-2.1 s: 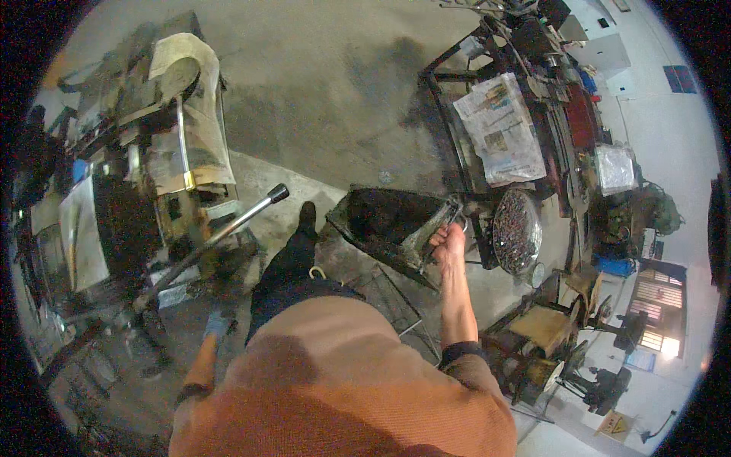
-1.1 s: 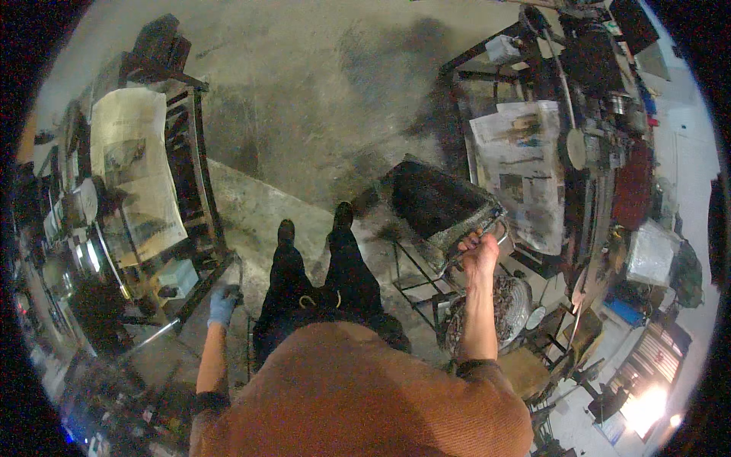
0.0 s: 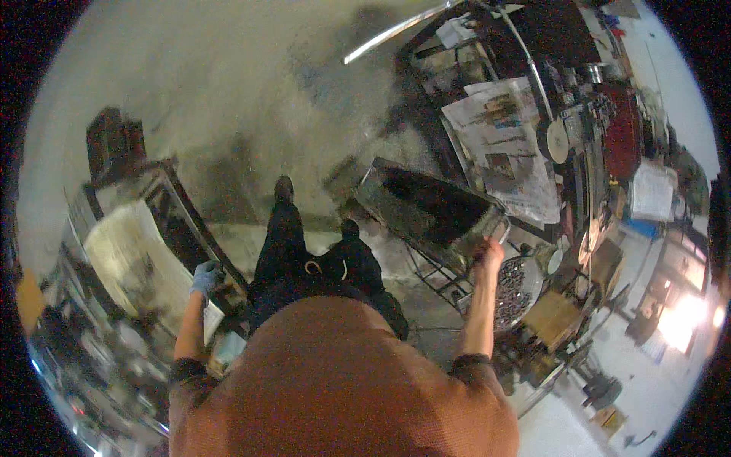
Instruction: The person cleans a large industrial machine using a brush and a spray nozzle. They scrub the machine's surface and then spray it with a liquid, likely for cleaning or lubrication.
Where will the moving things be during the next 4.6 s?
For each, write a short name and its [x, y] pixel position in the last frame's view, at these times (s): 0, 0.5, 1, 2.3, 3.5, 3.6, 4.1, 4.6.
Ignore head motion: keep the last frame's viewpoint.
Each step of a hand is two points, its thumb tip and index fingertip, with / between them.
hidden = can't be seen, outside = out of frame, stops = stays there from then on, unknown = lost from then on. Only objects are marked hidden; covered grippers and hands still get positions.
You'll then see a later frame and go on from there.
dark rectangular metal tray: [428, 211] [381, 181] [377, 174] [327, 120] [403, 181] stops
left hand: [217, 272]/[218, 266] [172, 156]/[180, 147] [248, 34]/[256, 34] outside outside outside outside [417, 2]/[417, 11]
right hand: [488, 239]/[485, 243] [412, 211]/[408, 213] [392, 204]/[390, 209] [314, 94]/[321, 105] [215, 90]/[216, 93] [225, 97]/[224, 100] [248, 155]/[247, 158] [275, 199]/[274, 195]

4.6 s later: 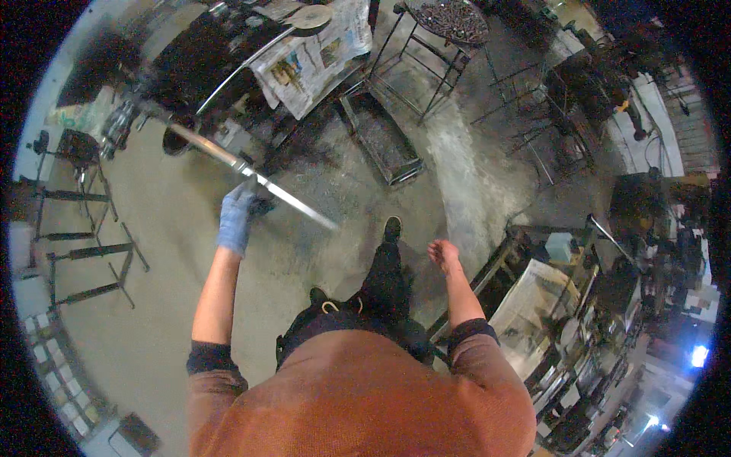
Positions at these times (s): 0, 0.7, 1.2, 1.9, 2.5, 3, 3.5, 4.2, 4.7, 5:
dark rectangular metal tray: [380, 134] [380, 134] [371, 145] [344, 132] [344, 132] [344, 132] hidden hidden hidden hidden
open square metal frame stand: [516, 101] [516, 101] [516, 101] [516, 101] [516, 101] [516, 101] [515, 107] [500, 121] [499, 107] [497, 107]
left hand: [256, 189]/[259, 186] [244, 173]/[233, 179] [239, 178]/[224, 188] [223, 187]/[225, 191] [337, 82]/[325, 66] [513, 45]/[512, 41] [529, 28]/[527, 28] [530, 19]/[529, 22] [532, 24]/[532, 28] [529, 25]/[528, 29]
right hand: [438, 240]/[435, 242] [409, 184]/[409, 186] [411, 181]/[408, 182] [355, 201]/[350, 202] [506, 153]/[503, 153] [547, 122]/[539, 119] [559, 106]/[565, 112] [543, 107]/[545, 113] [549, 93]/[549, 97] [548, 93]/[549, 96]

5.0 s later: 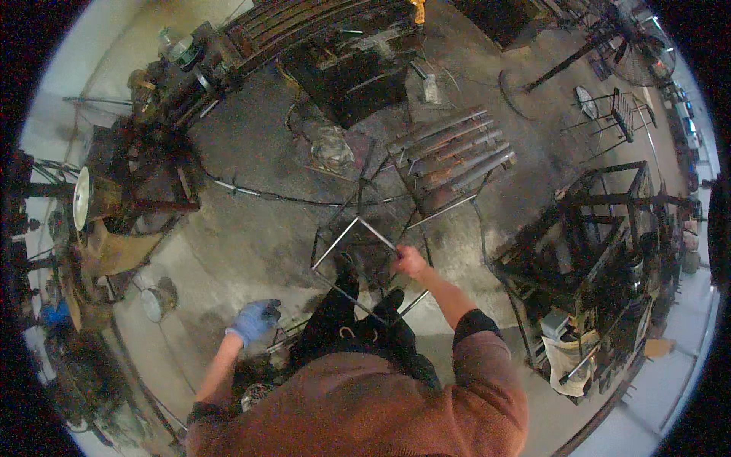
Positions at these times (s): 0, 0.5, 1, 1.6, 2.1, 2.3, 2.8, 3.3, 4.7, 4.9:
open square metal frame stand: [369, 268] [384, 244] [389, 243] [373, 258] [376, 258] [378, 257] [376, 255] [366, 264] [384, 242] [377, 253]
slatted metal stool: [451, 161] [451, 161] [451, 161] [462, 190] [466, 191] [482, 188] [547, 181] [515, 196] [527, 186] [527, 186]
left hand: [276, 318]/[278, 306] [293, 292]/[294, 283] [351, 278]/[348, 270] [372, 283]/[369, 282] [374, 284]/[373, 284] [375, 283]/[374, 283] [367, 283]/[367, 281] [365, 290]/[366, 292] [334, 320]/[330, 311] [336, 342]/[337, 335]
right hand: [394, 265]/[399, 259] [423, 246]/[429, 238] [475, 247]/[475, 240] [459, 206]/[460, 196] [462, 203]/[461, 198] [487, 194]/[484, 189] [563, 181]/[565, 182] [518, 198]/[519, 193] [419, 251]/[424, 234] [418, 258]/[420, 257]

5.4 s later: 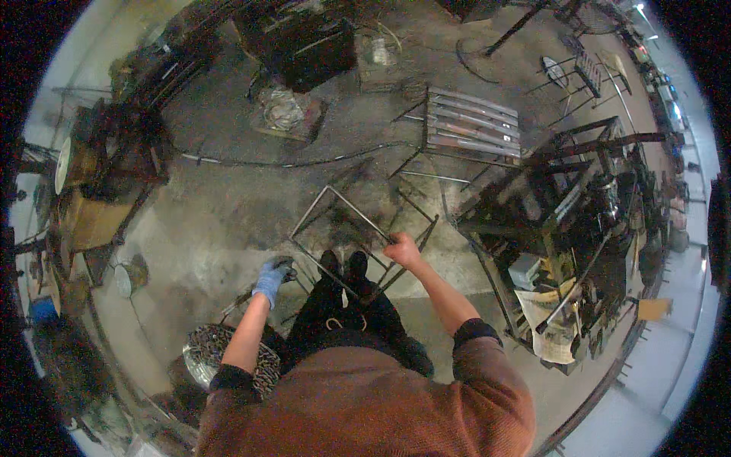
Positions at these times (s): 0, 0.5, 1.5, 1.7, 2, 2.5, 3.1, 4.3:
open square metal frame stand: [352, 242] [414, 266] [402, 208] [402, 208] hidden hidden hidden hidden
left hand: [288, 266]/[291, 261] [300, 253]/[303, 247] [222, 191]/[223, 196] [213, 175]/[216, 179] [203, 188]/[206, 190] [226, 219]/[221, 219] [233, 167]/[234, 170] [191, 221]/[194, 223]
right hand: [388, 253]/[391, 249] [460, 277]/[458, 278] [404, 182]/[404, 172] [392, 134]/[391, 134] [376, 44]/[374, 43] [350, 4]/[350, 1] outside outside

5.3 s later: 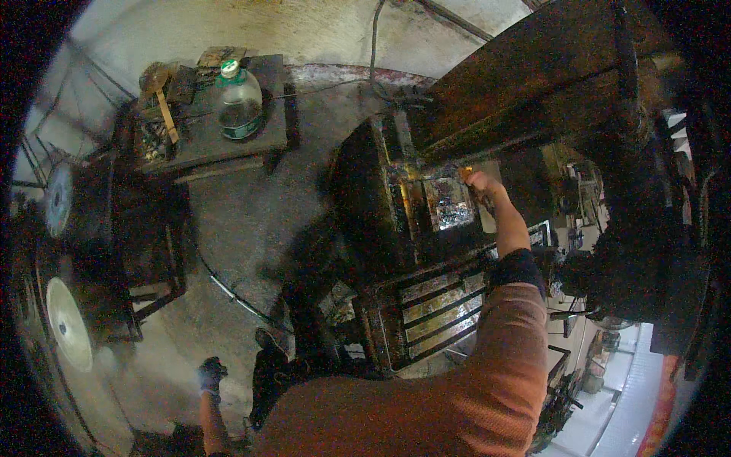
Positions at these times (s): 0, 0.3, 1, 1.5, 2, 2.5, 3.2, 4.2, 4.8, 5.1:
yellow spray nozzle gun: [466, 173] [473, 171] [479, 171] [468, 185] [465, 230] [464, 217] [472, 218] [471, 226] [456, 224] [445, 230]
right hand: [471, 178]/[471, 181] [476, 180]/[477, 183] [478, 176]/[480, 179] [470, 195]/[473, 197] [476, 240]/[474, 243] [480, 226]/[484, 225] [478, 223]/[492, 217] [491, 235]/[489, 231] [485, 232]/[489, 232] [485, 245]/[491, 240]

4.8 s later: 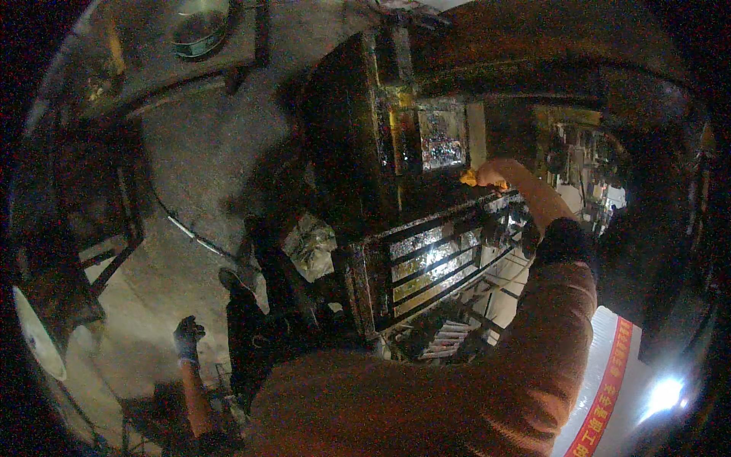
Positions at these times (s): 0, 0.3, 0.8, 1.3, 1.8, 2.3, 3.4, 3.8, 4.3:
yellow spray nozzle gun: [469, 178] [459, 186] [434, 164] [436, 167] [435, 177] [429, 176] [437, 176] [436, 183] [443, 335]
left hand: [193, 323]/[194, 317] [192, 321]/[192, 315] [183, 320]/[185, 312] [183, 316]/[186, 310] [186, 316]/[188, 310] [186, 316]/[187, 309] [197, 319]/[197, 311] [186, 303]/[189, 299] [184, 317]/[186, 317]
right hand: [484, 183]/[487, 183] [484, 198]/[489, 193] [447, 174]/[453, 171] [437, 170]/[444, 162] [442, 187]/[451, 185] [443, 185]/[453, 181] [452, 180]/[459, 181] [454, 212]/[461, 202] [439, 354]/[446, 347]

